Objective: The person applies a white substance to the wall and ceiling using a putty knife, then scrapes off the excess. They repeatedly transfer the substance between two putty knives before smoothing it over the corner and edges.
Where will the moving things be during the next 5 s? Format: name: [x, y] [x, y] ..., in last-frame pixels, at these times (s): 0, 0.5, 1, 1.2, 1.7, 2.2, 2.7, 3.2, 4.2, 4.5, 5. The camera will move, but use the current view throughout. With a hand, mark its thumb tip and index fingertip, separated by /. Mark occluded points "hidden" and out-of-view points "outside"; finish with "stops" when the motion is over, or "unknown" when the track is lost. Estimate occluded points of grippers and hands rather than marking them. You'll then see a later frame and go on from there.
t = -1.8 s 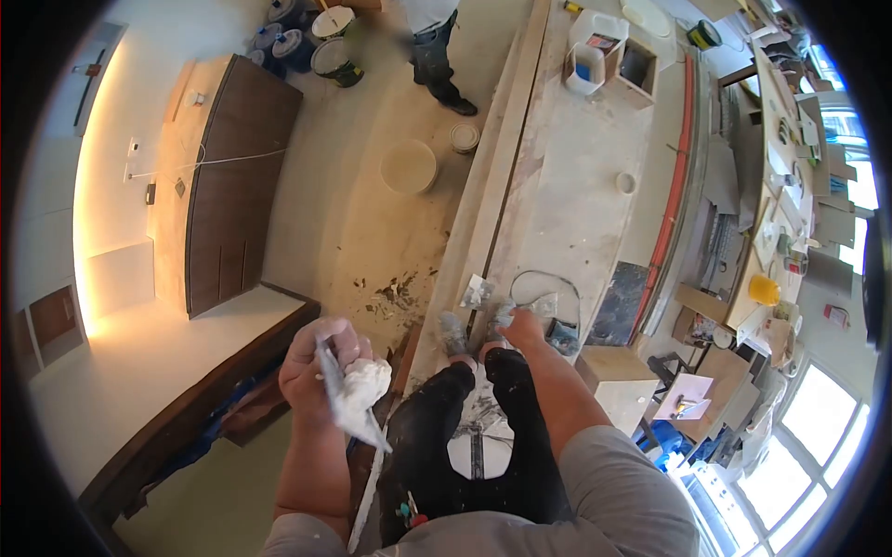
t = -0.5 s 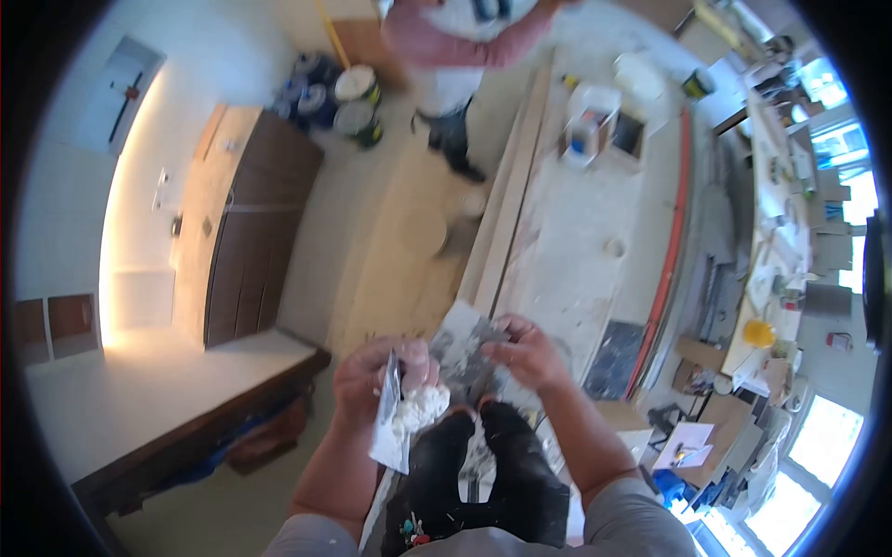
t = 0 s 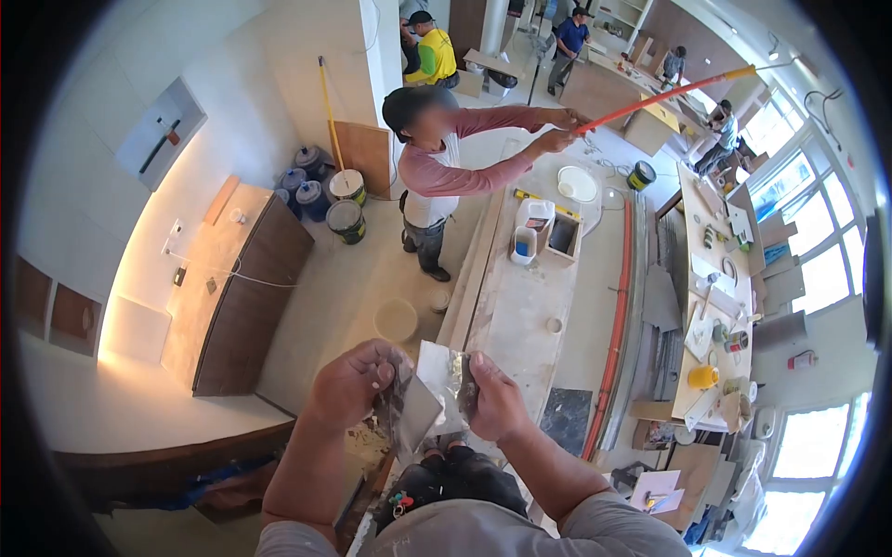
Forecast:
wide metal putty knife: [408, 411] [366, 412] [366, 401] [387, 401] [367, 392] [415, 400] [446, 363] [459, 370] [473, 335] [508, 335] [542, 368]
wide metal putty knife: [446, 386] [421, 406] [408, 424] [424, 422] [473, 410] [517, 414] [504, 425] [545, 408] [500, 399] [509, 409] [541, 447]
left hand: [385, 361]/[402, 364] [337, 371]/[359, 366] [339, 360]/[360, 359] [364, 365]/[379, 365] [357, 364]/[388, 369] [420, 374]/[443, 382] [444, 338]/[456, 349] [438, 341]/[444, 342] [439, 340]/[445, 341] [429, 327]/[444, 320] [468, 354]/[510, 347]
right hand: [474, 359]/[450, 361] [457, 366]/[420, 374] [426, 385]/[398, 392] [447, 382]/[421, 386] [500, 378]/[472, 381] [543, 385]/[519, 381] [530, 394]/[504, 395] [571, 382]/[547, 376] [526, 382]/[505, 375] [548, 384]/[521, 374] [578, 425]/[549, 410]

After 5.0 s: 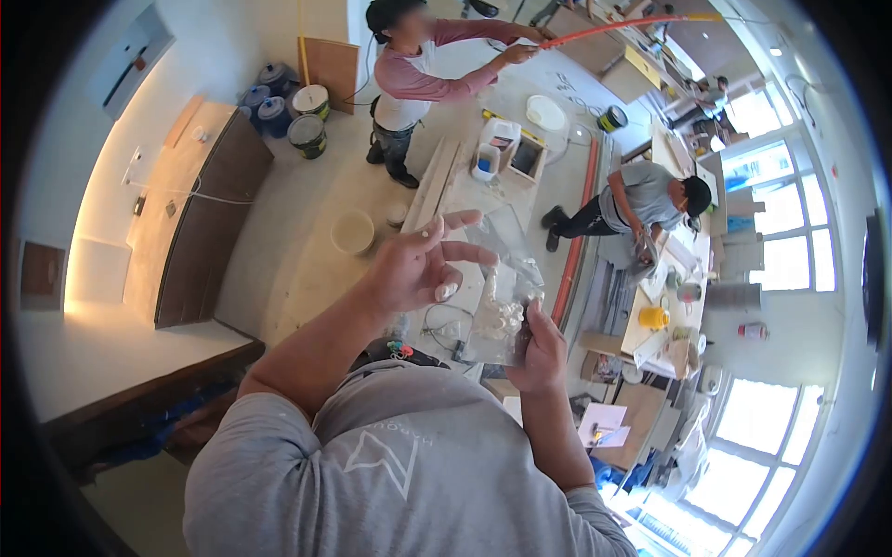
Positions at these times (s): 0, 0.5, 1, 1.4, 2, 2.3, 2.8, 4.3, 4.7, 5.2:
wide metal putty knife: [505, 244] [585, 361] [606, 414] [616, 407] [622, 401] [631, 407] [631, 447] [587, 534] [553, 530] [570, 535]
wide metal putty knife: [505, 320] [559, 415] [566, 457] [578, 448] [579, 441] [586, 451] [569, 480] [539, 535] [516, 537] outside
left hand: [436, 215]/[477, 215] [546, 325]/[568, 325] [605, 389]/[595, 405] [637, 361]/[641, 387] [635, 346]/[639, 371] [626, 375]/[618, 379] [625, 442]/[625, 441] [584, 524]/[587, 539] [552, 524]/[554, 532] [568, 522]/[569, 526]
right hand: [539, 303]/[511, 288] [593, 416]/[577, 401] [590, 463]/[583, 443] [599, 456]/[590, 442] [604, 448]/[597, 438] [609, 459]/[602, 449] [581, 502]/[581, 487] [532, 546]/[537, 540] [518, 554]/[526, 541] outside

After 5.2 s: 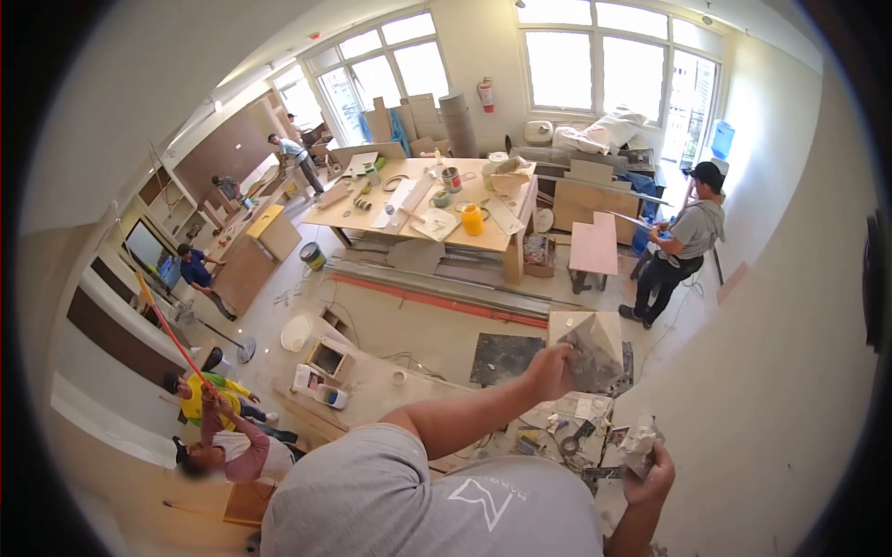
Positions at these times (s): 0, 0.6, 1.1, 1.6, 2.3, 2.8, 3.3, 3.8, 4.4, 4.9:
wide metal putty knife: [592, 354] [848, 187] hidden hidden hidden hidden hidden hidden hidden hidden
wide metal putty knife: [640, 446] [662, 460] [655, 463] [685, 492] [685, 495] [697, 527] stops
left hand: [566, 367]/[582, 356] [832, 201]/[837, 185] unknown
right hand: [661, 443]/[648, 432] [644, 474]/[666, 456] [663, 469]/[662, 457] [698, 490]/[688, 485] [699, 494]/[689, 488] [715, 526]/[705, 515] [713, 522]/[703, 526] [717, 522]/[707, 519] [713, 526]/[701, 533] [685, 542]/[702, 532]

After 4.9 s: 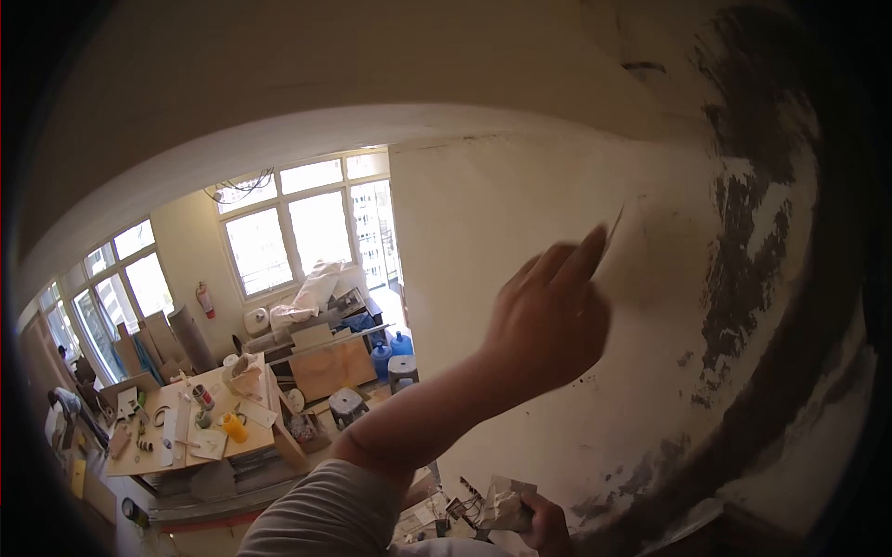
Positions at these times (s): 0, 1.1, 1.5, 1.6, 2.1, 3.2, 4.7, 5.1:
wide metal putty knife: [610, 234] [440, 429] [446, 299] [465, 241] [500, 165] [449, 165] [581, 211] [501, 188]
wide metal putty knife: [509, 505] [479, 457] [503, 472] [498, 484] [513, 491] [509, 493] [513, 505] [515, 501]
left hand: [590, 293]/[591, 240] [421, 435]/[435, 438] [420, 317]/[436, 303] [438, 271]/[451, 247] [496, 205]/[505, 169] [460, 180]/[451, 167] [555, 194]/[553, 195] [490, 174]/[489, 175]
right hand: [514, 517]/[519, 501] [500, 441]/[485, 444] [520, 465]/[511, 465] [512, 482]/[504, 481] [527, 485]/[518, 485] [527, 482]/[514, 483] [525, 504]/[520, 493] [532, 492]/[522, 493]

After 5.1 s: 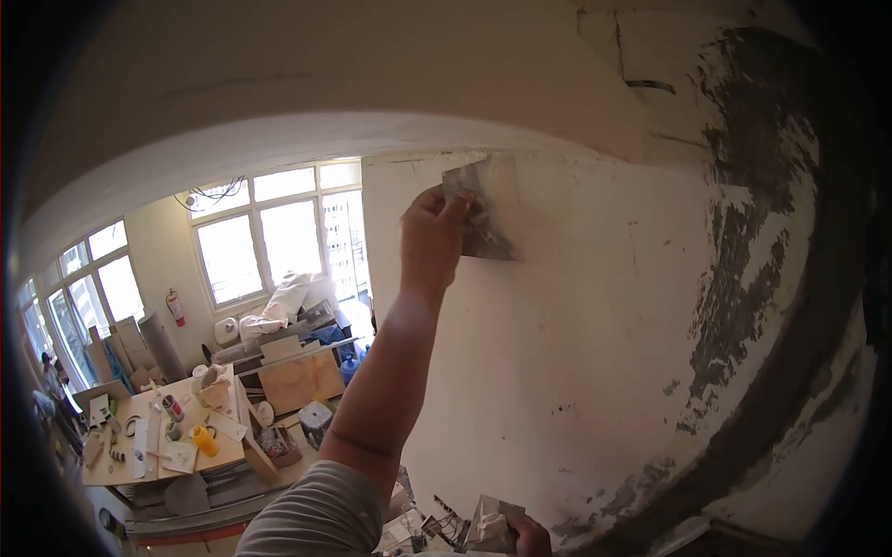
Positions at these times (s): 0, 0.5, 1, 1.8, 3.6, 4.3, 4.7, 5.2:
wide metal putty knife: [481, 209] [434, 200] [362, 222] [380, 521] [286, 532] outside outside outside
wide metal putty knife: [495, 525] [498, 524] [498, 529] [431, 523] [297, 474] outside outside outside
left hand: [469, 194]/[469, 194] [423, 186]/[428, 185] [350, 224]/[348, 219] [364, 538]/[380, 529] [266, 531]/[270, 526] outside outside outside
right hand: [512, 516]/[501, 516] [517, 513]/[506, 516] [513, 523]/[508, 520] [420, 537]/[435, 518] [305, 467]/[302, 457] outside outside [253, 555]/[248, 555]

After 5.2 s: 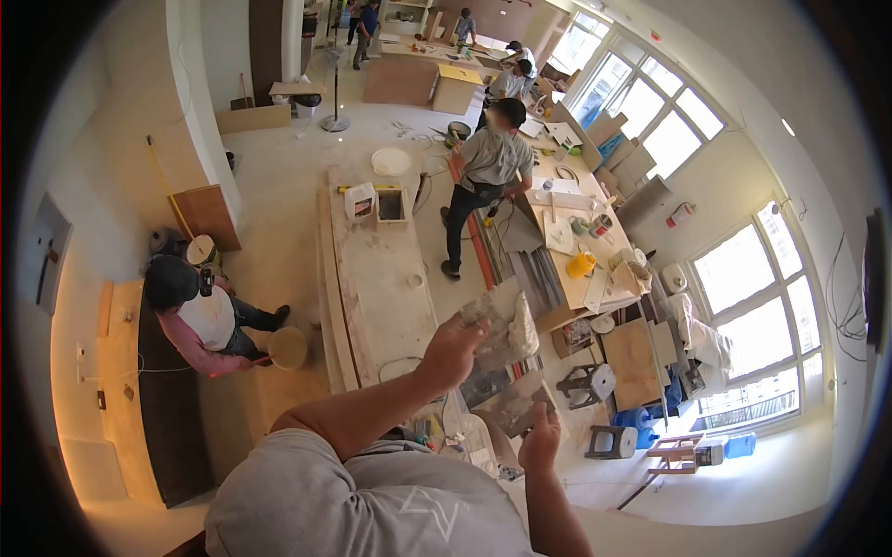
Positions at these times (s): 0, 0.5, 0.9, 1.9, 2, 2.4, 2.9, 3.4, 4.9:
wide metal putty knife: [498, 327] [538, 391] [522, 386] [486, 361] [484, 371] [456, 385] [556, 380] [573, 410] outside
wide metal putty knife: [523, 405] [552, 382] [543, 398] [507, 411] [508, 415] [546, 407] [562, 446] [573, 462] [571, 527]
left hand: [482, 324]/[489, 325] [501, 408]/[533, 400] [492, 403]/[521, 393] [486, 336]/[489, 343] [487, 354]/[481, 360] [466, 371]/[461, 369] [548, 373]/[547, 366] [566, 417]/[563, 410] outside
right hand: [540, 406]/[536, 394] [570, 396]/[549, 378] [559, 393]/[541, 378] [506, 412]/[497, 397] [516, 402]/[497, 393] [559, 403]/[545, 392] [588, 439]/[565, 426] [593, 462]/[573, 451] [582, 541]/[581, 531]

